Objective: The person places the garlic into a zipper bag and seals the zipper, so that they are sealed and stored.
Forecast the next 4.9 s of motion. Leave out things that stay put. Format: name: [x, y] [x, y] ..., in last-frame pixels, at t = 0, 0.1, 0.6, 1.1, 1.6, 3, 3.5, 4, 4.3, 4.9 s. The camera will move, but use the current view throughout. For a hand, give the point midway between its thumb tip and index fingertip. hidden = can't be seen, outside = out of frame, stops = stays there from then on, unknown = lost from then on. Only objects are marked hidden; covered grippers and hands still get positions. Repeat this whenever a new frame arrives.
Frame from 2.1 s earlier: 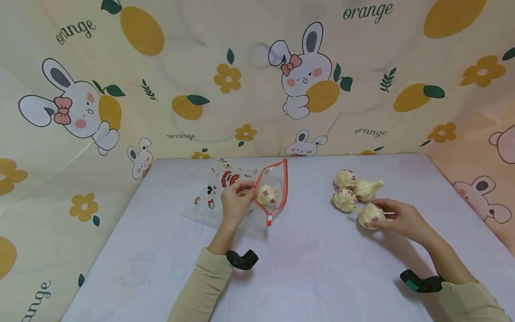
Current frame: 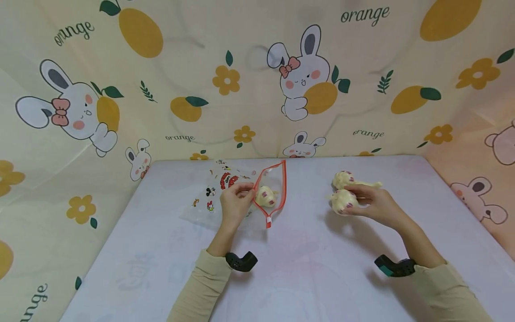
white garlic bulb with purple marks: [344, 202] [343, 201] [334, 198] [325, 196] [315, 193] [293, 195] [287, 193] [284, 195] [282, 196] [278, 200]
right hand: [348, 200] [347, 200] [338, 195] [329, 193] [320, 191] [298, 193] [291, 190] [289, 193] [287, 195] [283, 197]

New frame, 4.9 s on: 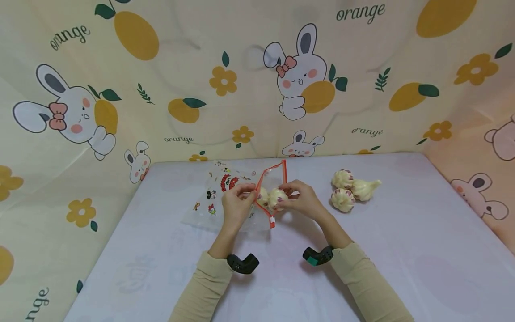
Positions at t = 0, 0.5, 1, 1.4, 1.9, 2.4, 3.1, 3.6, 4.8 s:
white garlic bulb with purple marks: [277, 199] [269, 203] [267, 207] stops
right hand: [282, 197] [279, 202] [277, 205] [278, 203] [287, 200] [301, 194] [330, 183] [346, 177] [379, 174]

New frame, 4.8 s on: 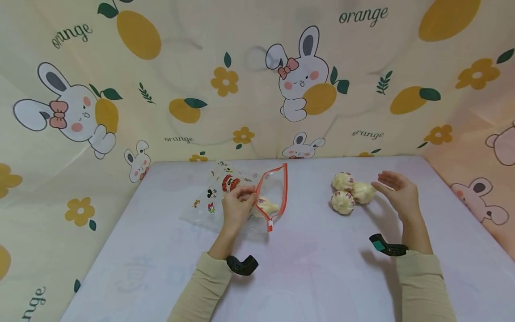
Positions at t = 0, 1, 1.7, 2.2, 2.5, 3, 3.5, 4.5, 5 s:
white garlic bulb with long stem: [363, 192] [362, 193] [363, 190] [363, 189] [365, 188] [363, 185] [348, 183] [316, 189] [305, 190]
right hand: [379, 177] [377, 188] [378, 186] [377, 185] [379, 183] [378, 179] [363, 179] [331, 182] [320, 184]

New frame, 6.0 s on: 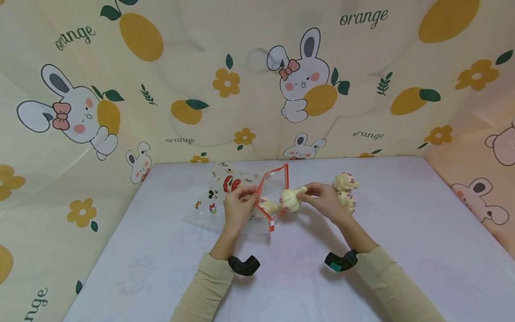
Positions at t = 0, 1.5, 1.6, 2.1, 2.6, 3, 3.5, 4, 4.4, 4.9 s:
white garlic bulb with long stem: [291, 200] [272, 207] [272, 207] [272, 205] stops
right hand: [303, 194] [288, 205] [289, 206] [289, 212] [289, 211] [288, 210] [290, 210] [294, 209] [299, 207] [304, 203]

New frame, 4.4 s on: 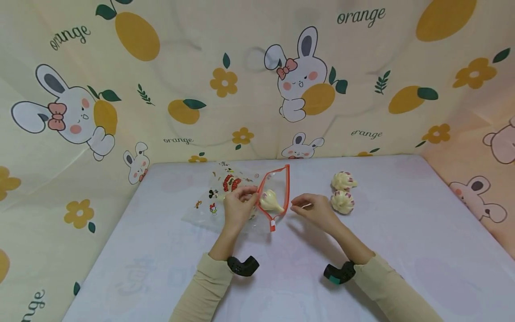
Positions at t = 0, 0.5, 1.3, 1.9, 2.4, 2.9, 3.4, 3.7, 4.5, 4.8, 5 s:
right hand: [297, 206] [303, 202] [321, 198] [342, 188] [352, 187] [352, 190] [351, 193] [351, 194] [350, 196] stops

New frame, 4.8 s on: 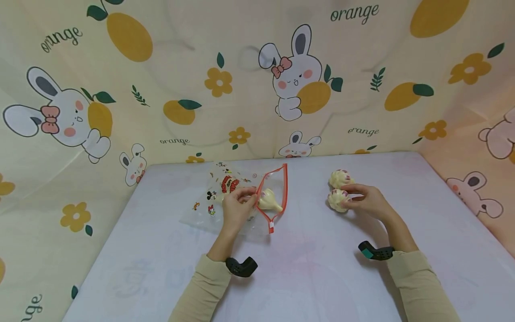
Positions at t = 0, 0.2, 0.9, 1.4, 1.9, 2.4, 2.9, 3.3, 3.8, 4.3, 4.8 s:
white garlic bulb with purple marks: [339, 200] [339, 201] [339, 201] [337, 203] [336, 202] [333, 199] [330, 196] [324, 195] [318, 195] [311, 195] [304, 195]
right hand: [346, 196] [346, 197] [346, 199] [345, 203] [344, 202] [340, 199] [338, 197] [333, 196] [328, 196] [321, 196] [314, 196]

